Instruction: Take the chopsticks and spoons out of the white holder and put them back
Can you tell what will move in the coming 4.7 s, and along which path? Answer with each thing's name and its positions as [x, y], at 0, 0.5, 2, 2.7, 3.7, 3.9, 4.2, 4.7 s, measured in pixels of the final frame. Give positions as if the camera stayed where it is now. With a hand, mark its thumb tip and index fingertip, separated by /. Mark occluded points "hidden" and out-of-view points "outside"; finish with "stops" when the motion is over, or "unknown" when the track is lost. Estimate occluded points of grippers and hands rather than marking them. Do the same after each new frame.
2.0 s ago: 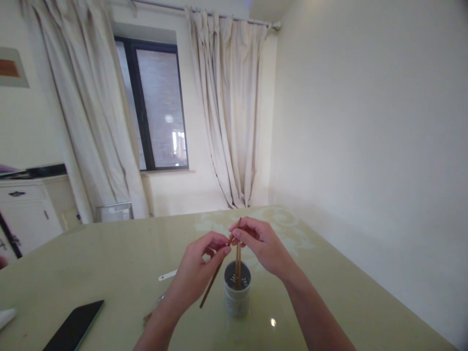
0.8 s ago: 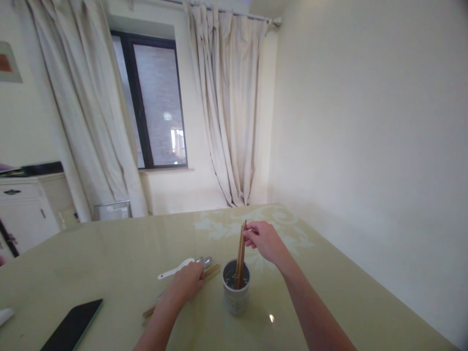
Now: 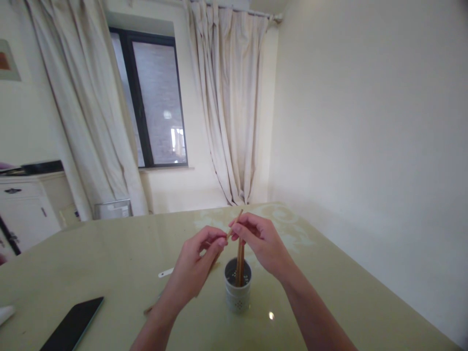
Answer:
wooden chopstick: [224, 244] [249, 240] hidden hidden hidden hidden hidden hidden
wooden chopstick: hidden hidden [208, 249] [249, 241] hidden hidden hidden hidden
wooden chopstick: hidden hidden [185, 286] hidden [216, 247] [223, 252] [252, 222] [236, 250]
left hand: [223, 238]/[225, 242] [192, 272]/[197, 276] [211, 242]/[215, 239] [192, 275]/[197, 276] [221, 239]/[219, 238] [229, 240]/[228, 239] [196, 255]/[197, 260] [185, 275]/[190, 274]
right hand: [233, 223]/[231, 228] [252, 214]/[250, 219] [231, 225]/[228, 223] [251, 216]/[246, 218] [238, 223]/[238, 222] [231, 225]/[232, 233] [258, 206]/[254, 209] [237, 235]/[234, 237]

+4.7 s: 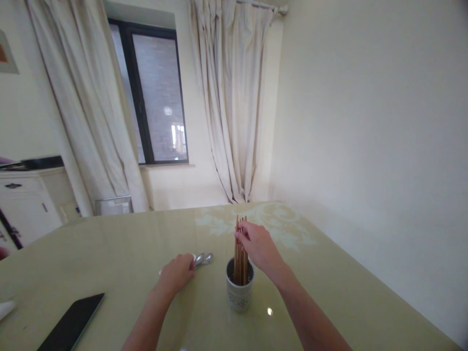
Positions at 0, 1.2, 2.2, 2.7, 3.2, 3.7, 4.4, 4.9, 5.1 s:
white ceramic spoon: [168, 270] [168, 270] [168, 270] [168, 270] [168, 270] [168, 270] [190, 255] [194, 246] [224, 240]
small metal spoon: [198, 260] [222, 228] [233, 246] stops
large metal spoon: [207, 259] hidden hidden [199, 265] [230, 243] [253, 229] [247, 255] stops
left hand: [186, 272]/[191, 271] [215, 244]/[213, 246] [218, 259]/[219, 266] [185, 270]/[188, 271] [232, 247]/[230, 250] [233, 260]/[230, 250] [193, 255]/[195, 252] [195, 244]/[196, 246] [224, 237]/[220, 238]
right hand: [238, 234]/[235, 235] [230, 225]/[228, 219] [236, 244]/[231, 240] [235, 236]/[235, 237] [241, 220]/[240, 220] [256, 215]/[254, 219] [251, 233]/[252, 243] [241, 230]/[241, 236] [228, 232]/[228, 230]

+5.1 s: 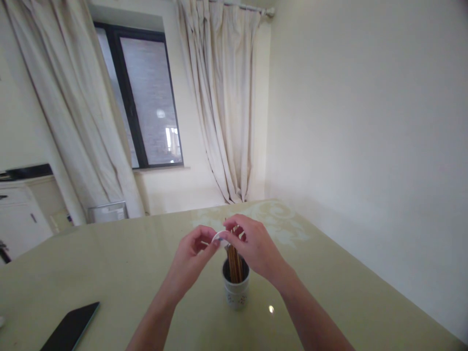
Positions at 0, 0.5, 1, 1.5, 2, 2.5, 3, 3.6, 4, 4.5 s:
white utensil holder: [235, 287] [235, 287] [237, 287] [237, 285] [271, 259] [286, 249] [290, 254] [290, 254] [290, 254] [291, 250]
white ceramic spoon: [219, 240] [238, 258] [297, 243] stops
left hand: [219, 237]/[216, 239] [235, 275]/[224, 246] [240, 285]/[240, 268] [238, 305]/[235, 270] [230, 302]/[230, 272] [230, 300]/[230, 274] [234, 303]/[241, 290] [235, 304]/[242, 291] [234, 305]/[240, 295] [234, 300]/[239, 293]
right hand: [223, 232]/[223, 230] [238, 241]/[237, 247] [247, 233]/[246, 241] [237, 295]/[248, 258] [267, 265]/[272, 247] [281, 248]/[302, 233] [240, 306]/[236, 288] [250, 304]/[244, 294] [277, 260]/[277, 248] [288, 250]/[306, 236]

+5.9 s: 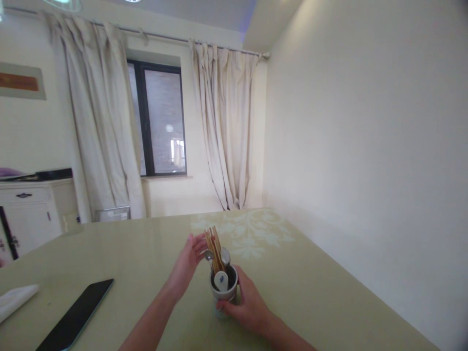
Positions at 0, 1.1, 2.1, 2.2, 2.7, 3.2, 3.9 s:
bunch of wooden chopsticks: [215, 250] [206, 234] [185, 264] [185, 262] [196, 276] [183, 272] [181, 271]
left hand: [194, 233]/[210, 235] [199, 199]/[201, 203] [193, 256]/[194, 256] [191, 258]/[191, 259] [194, 282]/[204, 273] [180, 275]/[189, 266] [200, 270]/[194, 256]
right hand: [218, 306]/[221, 272] [219, 309]/[222, 273] [220, 311]/[223, 273] [220, 311]/[223, 273] [221, 312]/[224, 273] [220, 315]/[222, 276] [219, 321]/[228, 260]

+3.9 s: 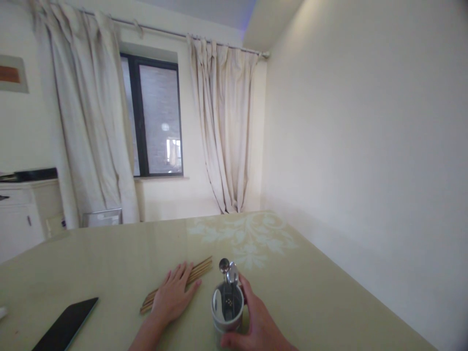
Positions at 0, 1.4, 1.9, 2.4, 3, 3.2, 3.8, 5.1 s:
white ceramic spoon: [218, 303] [218, 303] [218, 303] [218, 303] [218, 303] [218, 303] [221, 295] [171, 260]
small metal spoon: [224, 269] [226, 238] [185, 260] [190, 268] [193, 266] stops
large metal spoon: [233, 277] [233, 277] [229, 277] [234, 252] [213, 244] [184, 259] [186, 267] [186, 266]
bunch of wooden chopsticks: [177, 284] [184, 268] stops
left hand: [198, 281]/[191, 264] [223, 247]/[227, 242] [178, 266]/[181, 267] [182, 271]/[186, 273] [210, 245]/[215, 257] [185, 258]/[188, 264] [178, 271]/[184, 275] [168, 266]/[172, 259]
right hand: [221, 349]/[230, 272] [231, 228]/[229, 226] [226, 269]/[226, 264] [238, 234]/[237, 237] [220, 239]/[218, 237] [223, 285]/[219, 269] [225, 283]/[222, 287] [235, 285]/[225, 288]

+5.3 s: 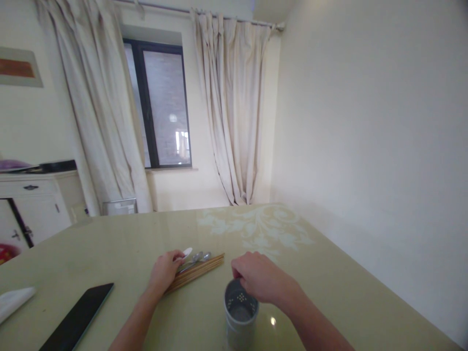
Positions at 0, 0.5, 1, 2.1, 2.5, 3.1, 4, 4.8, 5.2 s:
white utensil holder: [241, 315] [241, 315] [235, 318] [224, 302] stops
white ceramic spoon: [184, 254] [182, 260] [168, 270] stops
wooden chopstick: hidden hidden hidden [230, 243] [235, 237] [227, 264] [221, 266] stops
wooden chopstick: hidden hidden hidden hidden hidden hidden [183, 292] [241, 243] [227, 263]
left hand: [181, 258]/[184, 258] [174, 260]/[179, 261] [196, 277]/[201, 274] [227, 246]/[226, 248] [214, 236]/[217, 252] [192, 277]/[196, 272] [198, 265]/[195, 269] [193, 268]/[195, 270] [190, 276]/[192, 274]
right hand: [247, 279]/[237, 282] [247, 281]/[239, 284] [243, 289]/[233, 286] [233, 230]/[231, 236] [249, 215]/[246, 223] [225, 244]/[229, 258] [227, 248]/[233, 256] [247, 220]/[246, 229] [230, 246]/[230, 260]

